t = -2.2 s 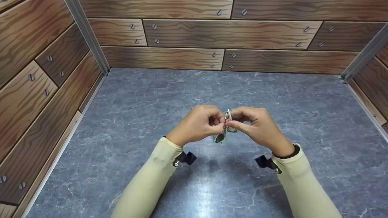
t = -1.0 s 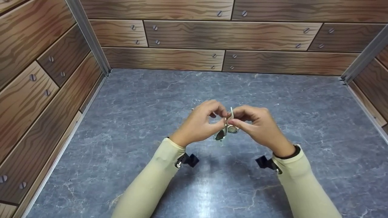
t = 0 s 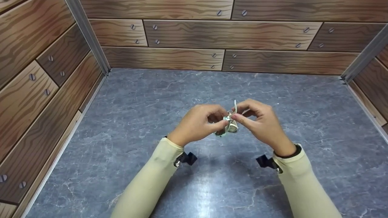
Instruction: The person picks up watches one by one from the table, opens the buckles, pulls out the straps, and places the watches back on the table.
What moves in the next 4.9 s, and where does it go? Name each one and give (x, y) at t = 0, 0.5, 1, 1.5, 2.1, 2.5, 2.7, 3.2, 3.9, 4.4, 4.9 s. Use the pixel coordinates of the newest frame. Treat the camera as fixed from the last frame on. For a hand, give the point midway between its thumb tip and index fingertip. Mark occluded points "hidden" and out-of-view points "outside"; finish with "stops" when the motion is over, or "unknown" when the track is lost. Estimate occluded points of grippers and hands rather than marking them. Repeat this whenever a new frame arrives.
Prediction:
left hand: (233, 123) (234, 124) (231, 118) (234, 120) (233, 118) (234, 116) (235, 116) (233, 117) (232, 117) (229, 113) (226, 110)
right hand: (237, 118) (235, 119) (231, 116) (233, 118) (234, 119) (234, 121) (235, 120) (234, 121) (234, 120) (235, 120) (241, 111)

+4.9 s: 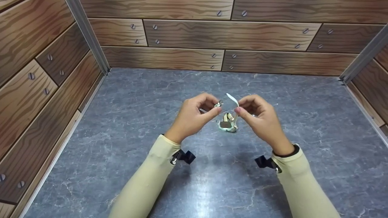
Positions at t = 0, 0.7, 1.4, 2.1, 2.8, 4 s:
mint green watch: (226, 125) (224, 126) (219, 129) (215, 129) stops
left hand: (225, 110) (225, 111) (217, 114) (214, 117) (211, 101) (219, 119)
right hand: (240, 111) (239, 115) (233, 112) (227, 117) (239, 109) (241, 130)

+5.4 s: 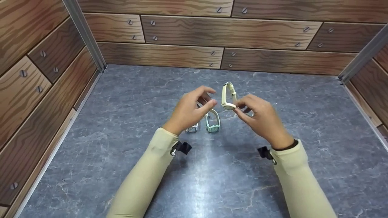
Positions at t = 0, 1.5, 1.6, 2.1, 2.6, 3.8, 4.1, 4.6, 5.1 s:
cream yellow watch: (229, 97) (227, 115) (226, 115) (224, 120) (226, 116) (224, 117) (224, 120) (225, 114) (225, 116)
left hand: (222, 101) (228, 116) (228, 115) (229, 117) (229, 115) (228, 117) (228, 122) (226, 115) (229, 119)
right hand: (239, 112) (234, 114) (232, 115) (228, 120) (232, 119) (231, 122) (229, 125) (235, 119) (232, 121)

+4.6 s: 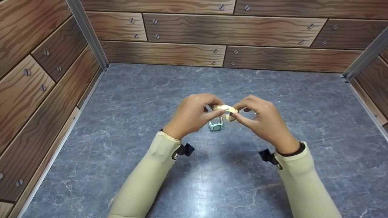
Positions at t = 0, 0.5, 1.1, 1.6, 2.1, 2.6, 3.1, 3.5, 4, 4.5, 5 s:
cream yellow watch: (228, 112) (227, 115) (227, 107) (228, 115) (227, 119) (228, 120) stops

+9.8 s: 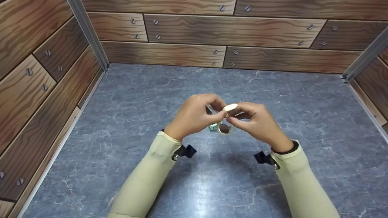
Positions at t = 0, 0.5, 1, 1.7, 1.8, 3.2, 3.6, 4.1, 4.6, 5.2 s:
cream yellow watch: (226, 121) (227, 118) (226, 119) (232, 120) (233, 121) (231, 132) (232, 131) (233, 126) (235, 124) (232, 123)
left hand: (230, 114) (230, 108) (233, 107) (236, 111) (236, 111) (239, 127) (240, 127) (242, 118) (239, 115) (238, 115)
right hand: (231, 119) (233, 117) (234, 117) (242, 115) (241, 114) (237, 127) (238, 128) (240, 122) (240, 119) (237, 119)

